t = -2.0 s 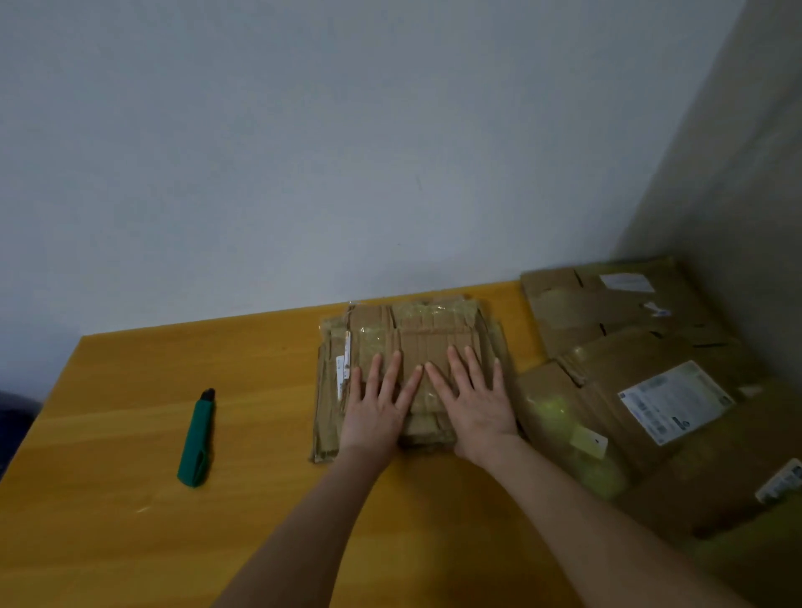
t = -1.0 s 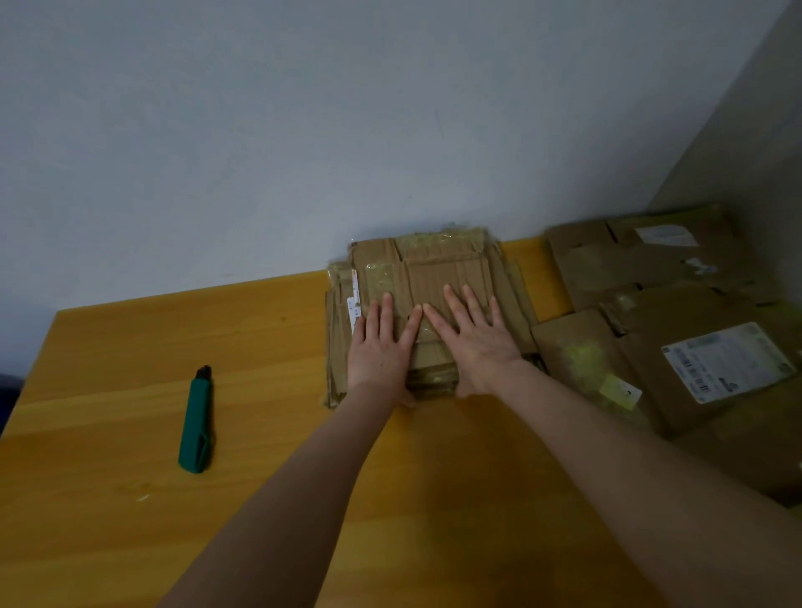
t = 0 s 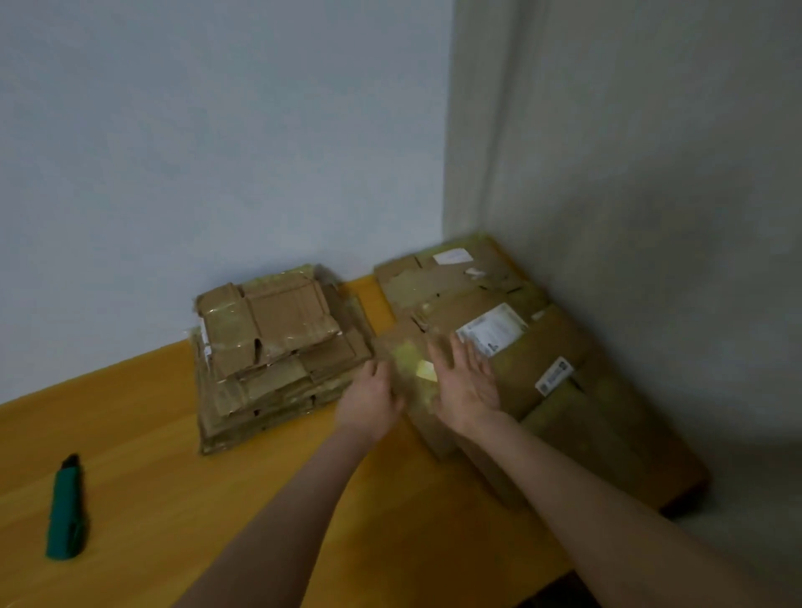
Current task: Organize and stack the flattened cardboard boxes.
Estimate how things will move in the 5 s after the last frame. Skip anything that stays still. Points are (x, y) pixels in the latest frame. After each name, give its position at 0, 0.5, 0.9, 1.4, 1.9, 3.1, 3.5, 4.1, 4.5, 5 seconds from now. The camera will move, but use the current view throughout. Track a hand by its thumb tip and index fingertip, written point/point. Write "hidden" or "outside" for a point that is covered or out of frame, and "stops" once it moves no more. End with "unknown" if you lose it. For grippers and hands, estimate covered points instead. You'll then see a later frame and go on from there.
large flattened box with yellow tape: (558, 407) (548, 417) (526, 396) (486, 372) (493, 368) (457, 277) (455, 269) (452, 265) (462, 265) (462, 265)
flattened box with 010 shipping label: hidden hidden hidden hidden hidden (514, 351) (514, 351) (514, 351) (524, 353) (538, 330)
left hand: (403, 394)/(391, 354) (470, 420)/(438, 395) (452, 372)/(441, 370) (449, 393)/(431, 405) (488, 396)/(447, 381) (414, 272)/(373, 271) (457, 333)/(440, 275) (438, 320)/(442, 281) (475, 378)/(449, 382) (481, 357)/(484, 364)
right hand: (435, 391)/(431, 332) (507, 437)/(550, 378) (503, 398)/(539, 355) (519, 374)/(567, 325) (506, 366)/(537, 323) (458, 326)/(464, 265) (465, 330)/(455, 267) (473, 298)/(468, 262) (499, 363)/(501, 324) (530, 321)/(539, 306)

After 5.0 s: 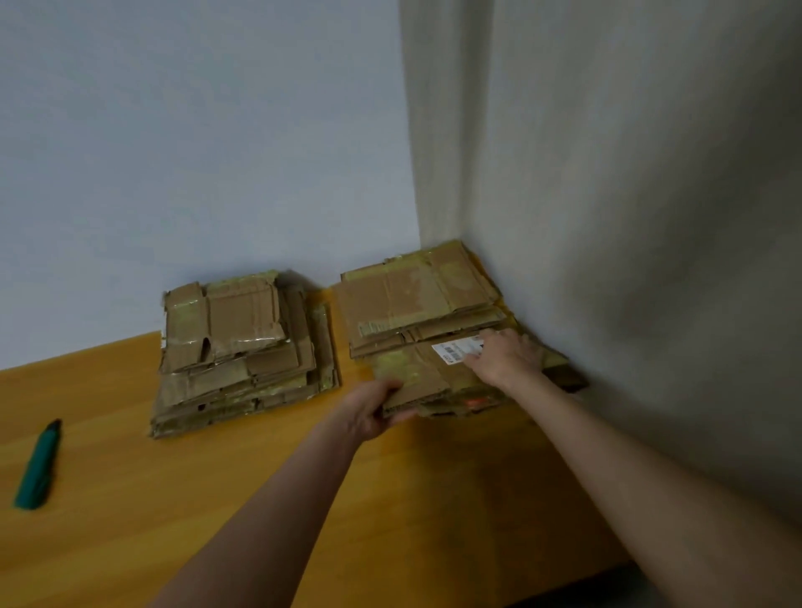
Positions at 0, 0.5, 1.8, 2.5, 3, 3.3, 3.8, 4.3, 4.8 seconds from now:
flattened box with 010 shipping label: (464, 367) (355, 488) (367, 344) (400, 290) (404, 290) (404, 290) (404, 290) hidden hidden
flattened box with 060 label and yellow sticker: hidden (372, 567) (377, 506) (377, 506) (377, 506) (378, 507) (370, 400) (404, 298) (402, 292)
left hand: (404, 386)/(407, 394) (280, 511)/(288, 485) (309, 362)/(297, 346) (396, 355)/(393, 287) (362, 354)/(359, 326) (303, 426)/(280, 411) (298, 361)/(294, 353) (342, 268)/(317, 268) (378, 297)/(359, 308)
right hand: (467, 355)/(486, 339) (409, 471)/(439, 430) (400, 364)/(454, 313) (427, 339)/(421, 274) (388, 362)/(398, 321) (398, 434)/(433, 394) (378, 373)/(423, 322) (398, 341)/(399, 279) (409, 341)/(404, 271)

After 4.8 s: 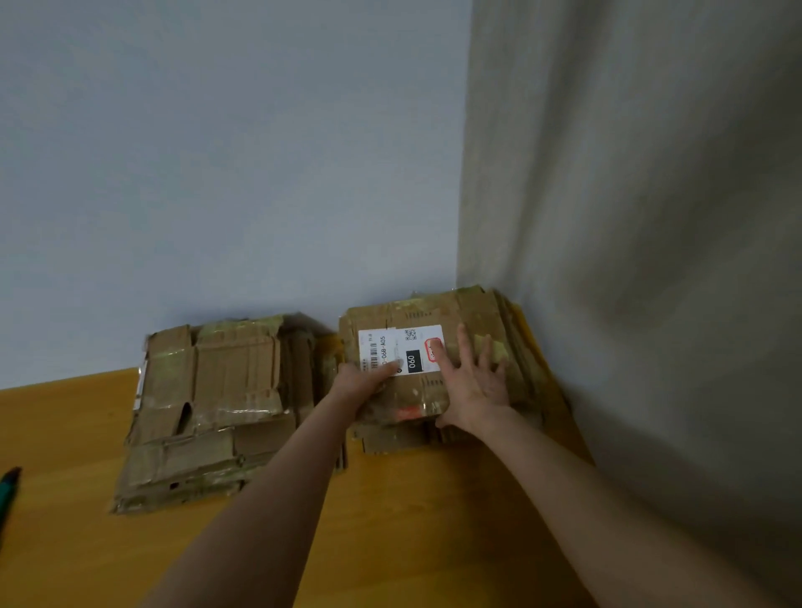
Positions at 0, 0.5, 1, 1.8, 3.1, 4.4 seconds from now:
stack of small flattened cardboard boxes: (223, 401) (223, 401) (223, 401) (223, 401) (227, 404) (239, 403)
left hand: (401, 367)/(376, 371) (392, 365)/(366, 355) (388, 356)/(357, 353) (420, 435)/(430, 367) (163, 396)/(161, 402) (182, 387)/(186, 382)
right hand: (433, 424)/(435, 335) (435, 397)/(397, 365) (421, 424)/(427, 336) (449, 441)/(449, 353) (179, 466)/(188, 372) (223, 394)/(282, 344)

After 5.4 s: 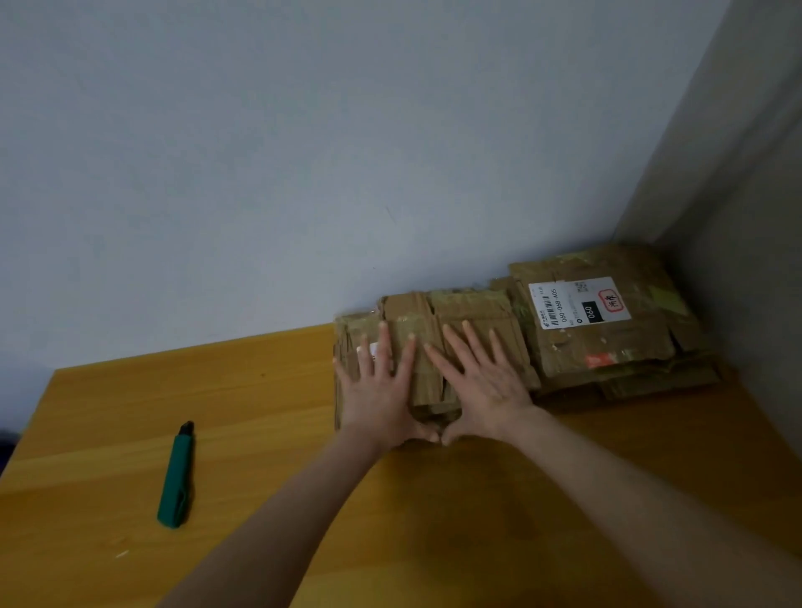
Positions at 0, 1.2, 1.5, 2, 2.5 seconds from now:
left hand: (444, 436)/(409, 331) (421, 401)/(408, 311) (497, 371)/(490, 290) (592, 381)/(599, 299) (577, 322)/(557, 290)
right hand: (433, 436)/(429, 336) (440, 391)/(423, 311) (499, 361)/(500, 283) (614, 384)/(600, 290) (594, 320)/(594, 278)

